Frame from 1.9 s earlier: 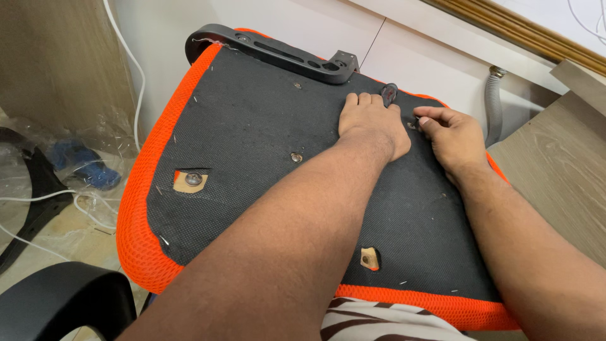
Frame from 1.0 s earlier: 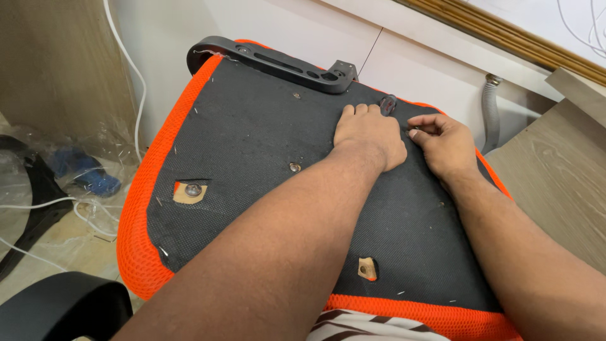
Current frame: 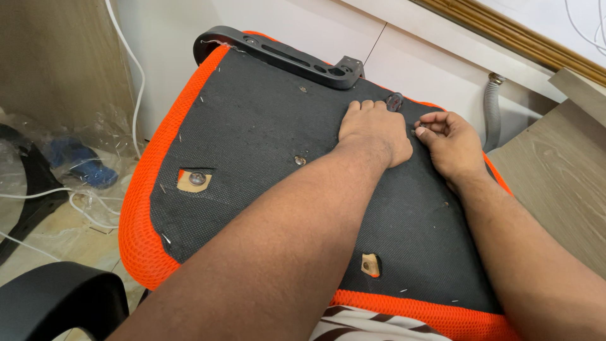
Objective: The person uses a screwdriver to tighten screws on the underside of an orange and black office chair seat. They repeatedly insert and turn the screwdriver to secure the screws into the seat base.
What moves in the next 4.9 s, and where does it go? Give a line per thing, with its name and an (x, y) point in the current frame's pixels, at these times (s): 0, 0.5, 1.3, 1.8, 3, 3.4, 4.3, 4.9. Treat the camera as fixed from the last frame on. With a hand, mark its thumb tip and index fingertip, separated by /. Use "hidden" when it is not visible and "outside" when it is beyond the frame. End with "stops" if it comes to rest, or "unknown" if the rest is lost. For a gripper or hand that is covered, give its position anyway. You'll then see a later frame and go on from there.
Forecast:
screwdriver with dark red-black handle: (393, 102) (393, 106) (382, 120) (378, 119) (385, 124) (382, 127) (391, 130) (391, 129)
small dark screw: (415, 129) (414, 132) (399, 143) (395, 145) (403, 149) (399, 152) (409, 155) (409, 154)
left hand: (394, 141)/(389, 138) (396, 141)/(389, 136) (377, 150)/(373, 141) (372, 149)/(370, 140) (371, 150)/(374, 142) (371, 152)/(375, 143) (380, 150)/(377, 153) (378, 152)/(377, 154)
right hand: (420, 130)/(424, 120) (417, 134)/(416, 124) (401, 145)/(401, 140) (396, 146)/(407, 149) (403, 141)/(420, 139) (403, 150)/(412, 143) (413, 149)/(416, 138) (415, 147)/(416, 138)

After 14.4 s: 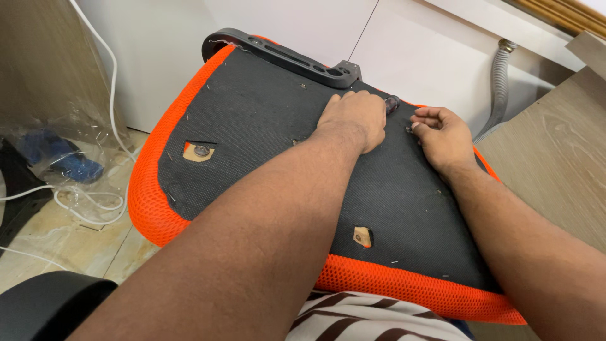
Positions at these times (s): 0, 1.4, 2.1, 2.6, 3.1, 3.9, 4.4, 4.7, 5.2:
left hand: (377, 129)/(373, 132) (373, 128)/(373, 128) (371, 129)/(369, 130) (370, 128)/(370, 126) (370, 131)/(371, 127) (367, 137)/(372, 130) (367, 134)/(372, 127) stops
right hand: (415, 125)/(417, 115) (412, 125)/(418, 121) (412, 127)/(415, 121) (407, 126)/(411, 117) (410, 126)/(411, 122) (410, 132)/(414, 129) (409, 128)/(418, 122) (409, 133)/(414, 129) (409, 128)/(415, 123)

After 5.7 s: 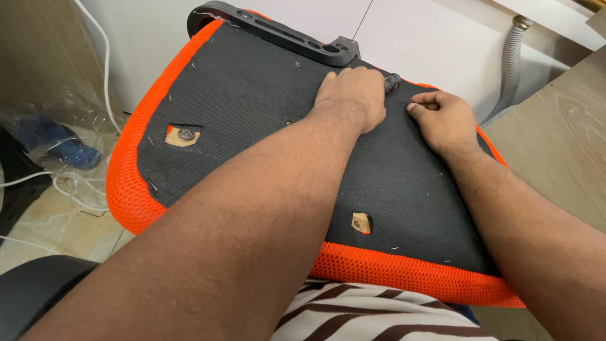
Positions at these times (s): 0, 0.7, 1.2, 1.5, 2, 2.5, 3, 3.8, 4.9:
left hand: (370, 110)/(370, 112) (370, 108)/(368, 112) (372, 106)/(370, 110) (373, 106)/(369, 110) (374, 107)/(372, 108) (372, 105)/(372, 109) (373, 106)/(371, 108) (373, 107)/(370, 109) (369, 101)/(373, 92)

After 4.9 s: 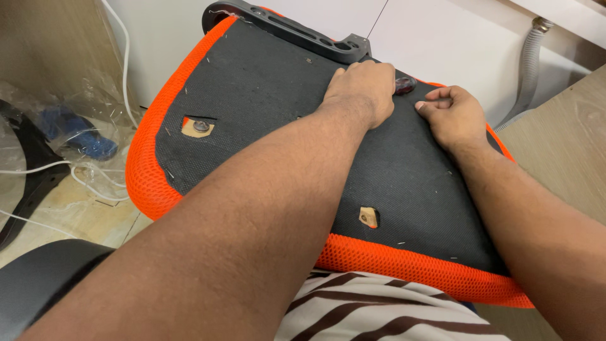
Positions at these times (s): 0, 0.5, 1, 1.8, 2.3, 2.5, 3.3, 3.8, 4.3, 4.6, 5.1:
left hand: (379, 101)/(384, 92) (378, 99)/(379, 88) (372, 101)/(362, 79) (371, 99)/(364, 97) (370, 101)/(361, 99) (368, 102)/(362, 102) (369, 100)/(362, 98) (370, 102)/(361, 104) stops
right hand: (423, 110)/(433, 105) (421, 104)/(424, 95) (420, 109)/(429, 104) (420, 106)/(427, 101) (417, 103)/(419, 96) (419, 107)/(427, 105) (421, 101)/(421, 92) (419, 105)/(422, 98) (420, 109)/(430, 105) stops

